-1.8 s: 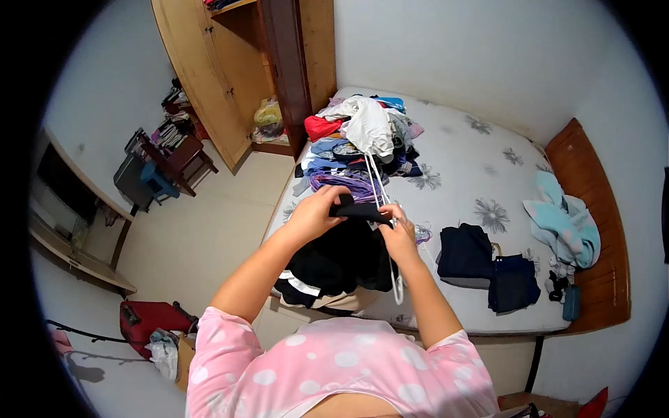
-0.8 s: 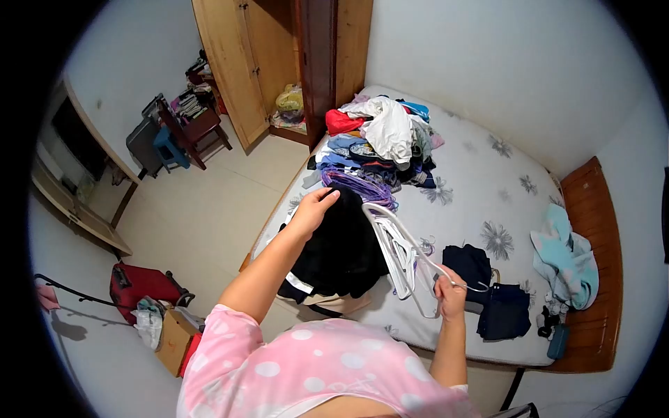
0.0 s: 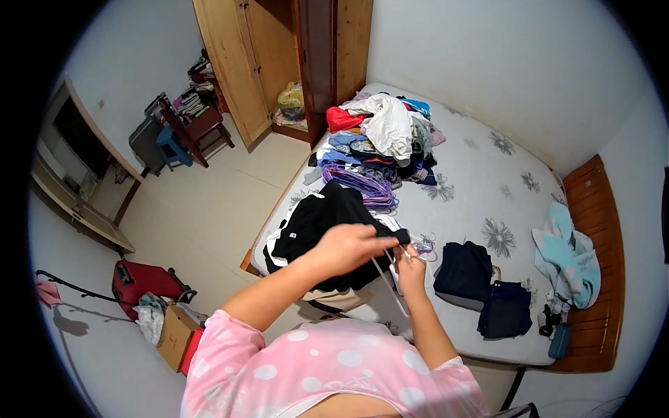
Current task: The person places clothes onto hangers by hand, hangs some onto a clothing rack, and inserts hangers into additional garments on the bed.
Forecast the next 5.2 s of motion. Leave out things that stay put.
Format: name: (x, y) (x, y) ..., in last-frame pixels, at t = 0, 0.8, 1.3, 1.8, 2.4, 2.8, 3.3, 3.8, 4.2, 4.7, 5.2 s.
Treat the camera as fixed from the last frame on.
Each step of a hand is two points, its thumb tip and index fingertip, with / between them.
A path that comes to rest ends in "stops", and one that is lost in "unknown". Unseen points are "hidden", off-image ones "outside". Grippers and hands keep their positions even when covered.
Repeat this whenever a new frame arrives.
black collared shirt: (353, 219) (379, 259) (385, 267) (349, 249) (329, 254) (333, 251) (347, 251) (345, 249) (342, 251) (343, 261) (338, 262)
white plastic hanger: (395, 261) (424, 256) (422, 249) (364, 207) (337, 209) (325, 209) (337, 210) (341, 201) (333, 214) (326, 220) (347, 220)
left hand: (377, 256)/(390, 239) (376, 232)/(370, 222) (392, 239)/(392, 230) (320, 205)/(320, 197) (309, 208)/(308, 206) (292, 207)/(289, 208) (298, 208)/(301, 202) (303, 211)/(306, 202) (299, 220)/(302, 212) (293, 221)/(297, 217) (304, 220)/(305, 211)
right hand: (396, 250)/(394, 243) (419, 254)/(420, 252) (421, 229)/(417, 235) (450, 237)/(448, 239) (354, 250)/(349, 243) (406, 236)/(402, 228) (425, 265)/(411, 237) (403, 241)/(407, 207) (407, 238)/(409, 206) (403, 246)/(393, 221) (385, 238)/(393, 231)

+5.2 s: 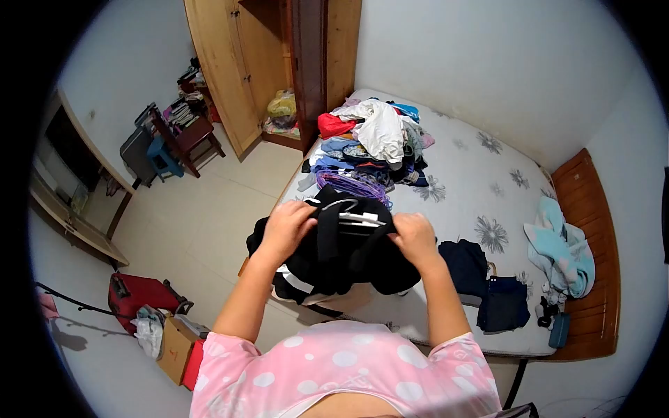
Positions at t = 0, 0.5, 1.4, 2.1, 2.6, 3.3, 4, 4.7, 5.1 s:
black collared shirt: (345, 259) (372, 252) (473, 326) (450, 287) (446, 293) (449, 288) (449, 281) stops
white plastic hanger: (353, 217) (419, 218) (521, 288) (466, 253) (461, 256) stops
white plastic hanger: hidden hidden hidden hidden hidden hidden (399, 248) (408, 231) (378, 243)
left hand: (311, 220)/(312, 211) (323, 236)/(318, 214) (451, 295)/(449, 307) (416, 277)/(411, 276) (409, 296)/(408, 291) (373, 271)/(374, 268) (348, 266)/(349, 265) (349, 243)/(349, 243) (318, 232)/(321, 229)
right hand: (389, 234)/(396, 227) (446, 249)/(452, 241) (532, 311)/(536, 317) (481, 260)/(484, 264) (474, 267)/(481, 265) (423, 287)/(427, 281) (401, 272)/(407, 270) (424, 251)/(422, 254) (402, 261)/(399, 263)

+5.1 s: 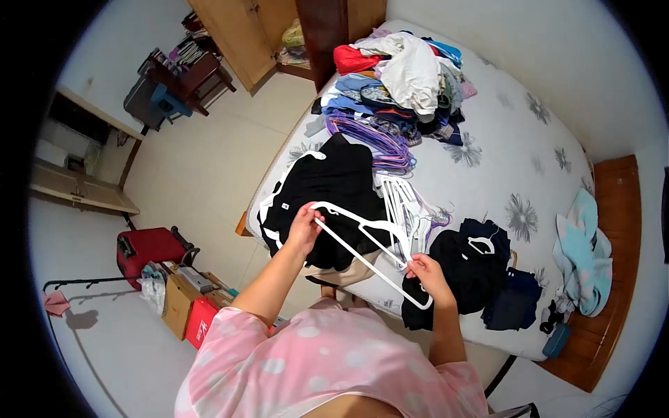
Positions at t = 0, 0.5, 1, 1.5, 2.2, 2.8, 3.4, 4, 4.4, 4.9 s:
black polo shirt with gray collar: (329, 193) (327, 204) (324, 200) (337, 198) (380, 266) (408, 263) (478, 316) (443, 290) (434, 277) (441, 292)
white plastic hanger: (385, 232) (389, 245) (400, 256) (371, 235) (424, 296) (487, 332) (570, 349) (540, 305) (520, 354) (496, 331)
left hand: (311, 208)/(315, 202) (287, 217)/(272, 203) (265, 190)/(266, 191) (332, 257)/(347, 244) (344, 253)/(357, 219) (402, 254)/(428, 242) (507, 331)/(530, 316) (478, 294)/(487, 287) (474, 272)/(481, 268) (490, 305)/(495, 286)
right hand: (410, 262)/(407, 262) (398, 259)/(396, 259) (401, 273)/(402, 268) (333, 255)/(353, 239) (392, 324)/(398, 299) (441, 356)/(452, 335) (549, 354)/(552, 351) (529, 318)/(538, 301) (530, 378)/(510, 351) (501, 345)/(486, 328)

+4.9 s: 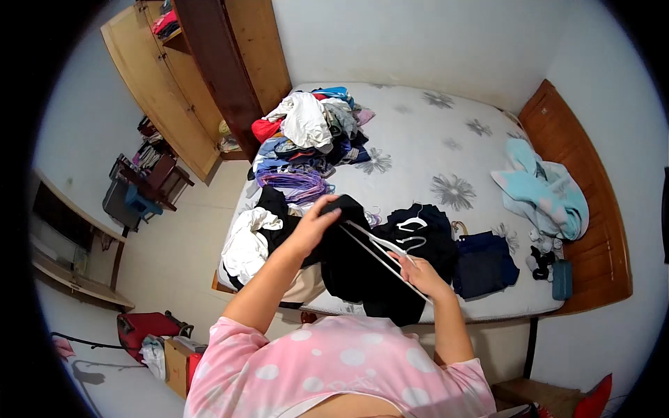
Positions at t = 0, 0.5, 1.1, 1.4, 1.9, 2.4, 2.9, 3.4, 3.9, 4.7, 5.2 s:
black polo shirt with gray collar: (347, 251) (366, 234) (367, 257) (368, 257) (330, 236) (327, 240) (324, 250) (349, 247) (357, 249) (348, 236) (345, 253)
white plastic hanger: (392, 251) (405, 247) (406, 252) (404, 248) (346, 185) (359, 199) (339, 200) (329, 195) (331, 202) (318, 190) (332, 201)
left hand: (339, 211)/(341, 200) (356, 257)/(365, 241) (372, 232)/(374, 225) (366, 228)/(364, 217) (299, 186)/(294, 184) (312, 199)/(306, 194) (297, 203)/(291, 201) (288, 203)/(285, 202) (288, 203)/(281, 197) (283, 208)/(277, 205) (294, 215)/(288, 211)
right hand: (400, 257)/(389, 256) (405, 249)/(403, 262) (410, 255)/(405, 270) (405, 249)/(401, 263) (435, 238)/(426, 237) (353, 244)/(352, 239) (347, 245)/(345, 242) (405, 239)/(404, 228) (425, 247)/(417, 226) (421, 234)/(409, 241) (392, 217)/(390, 199)

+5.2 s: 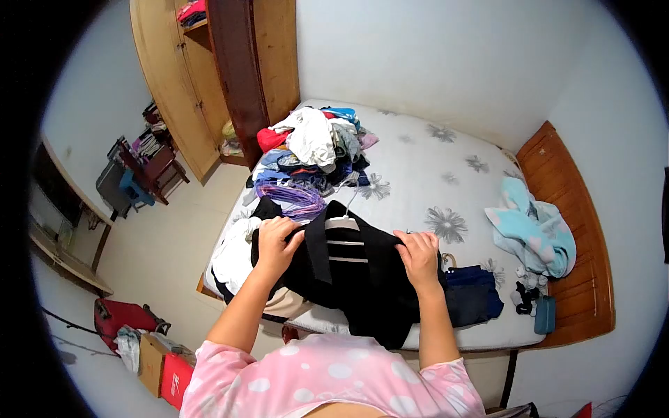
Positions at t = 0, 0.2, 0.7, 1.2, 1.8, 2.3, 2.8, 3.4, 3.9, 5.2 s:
black polo shirt with gray collar: (350, 277) (349, 280) (352, 282) (353, 277) (363, 266) (428, 299) (451, 350) (422, 318) (395, 295) (393, 292)
white plastic hanger: (343, 226) (344, 227) (352, 231) (349, 226) (411, 236) (485, 300) (517, 351) (449, 281) (414, 248) (408, 255)
left hand: (303, 234)/(298, 229) (307, 236)/(301, 231) (316, 235)/(314, 229) (311, 236)/(309, 226) (305, 249)/(301, 220) (363, 287)/(364, 280) (388, 335)/(394, 335) (379, 322)/(381, 332) (369, 297)/(362, 295) (309, 269)/(309, 267)
right hand: (397, 247)/(398, 230) (388, 247)/(390, 238) (390, 250)/(394, 245) (405, 251)/(410, 241) (432, 270)/(438, 272) (480, 343)/(482, 343) (513, 388)/(515, 387) (470, 300)/(477, 300) (435, 260)/(440, 261) (362, 287)/(365, 281)

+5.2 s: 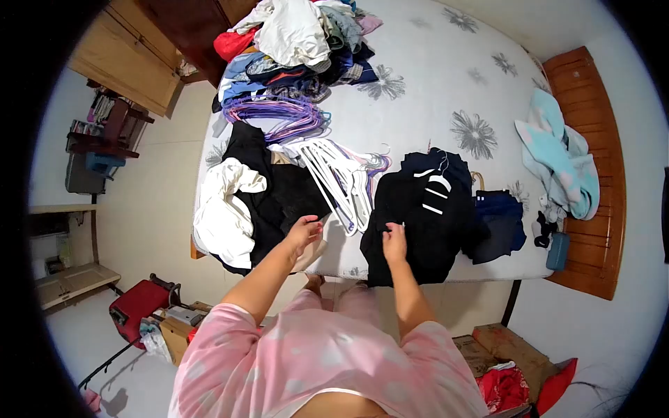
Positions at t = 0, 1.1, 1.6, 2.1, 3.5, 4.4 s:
white plastic hanger: (345, 180) (340, 167) (277, 221) (243, 253) (195, 252) (381, 310)
white shirt: (225, 209) (225, 209) (225, 209) (225, 209) (193, 240) (282, 281)
left hand: (316, 222)/(316, 216) (267, 222)/(269, 218) (197, 235)/(203, 228) (201, 237)/(203, 233) (206, 286)/(206, 266) (227, 301)/(230, 292)
right hand: (385, 232)/(388, 224) (374, 205)/(373, 203) (342, 237)/(337, 229) (263, 247)/(266, 252) (203, 269)/(210, 253) (376, 317)/(374, 304)

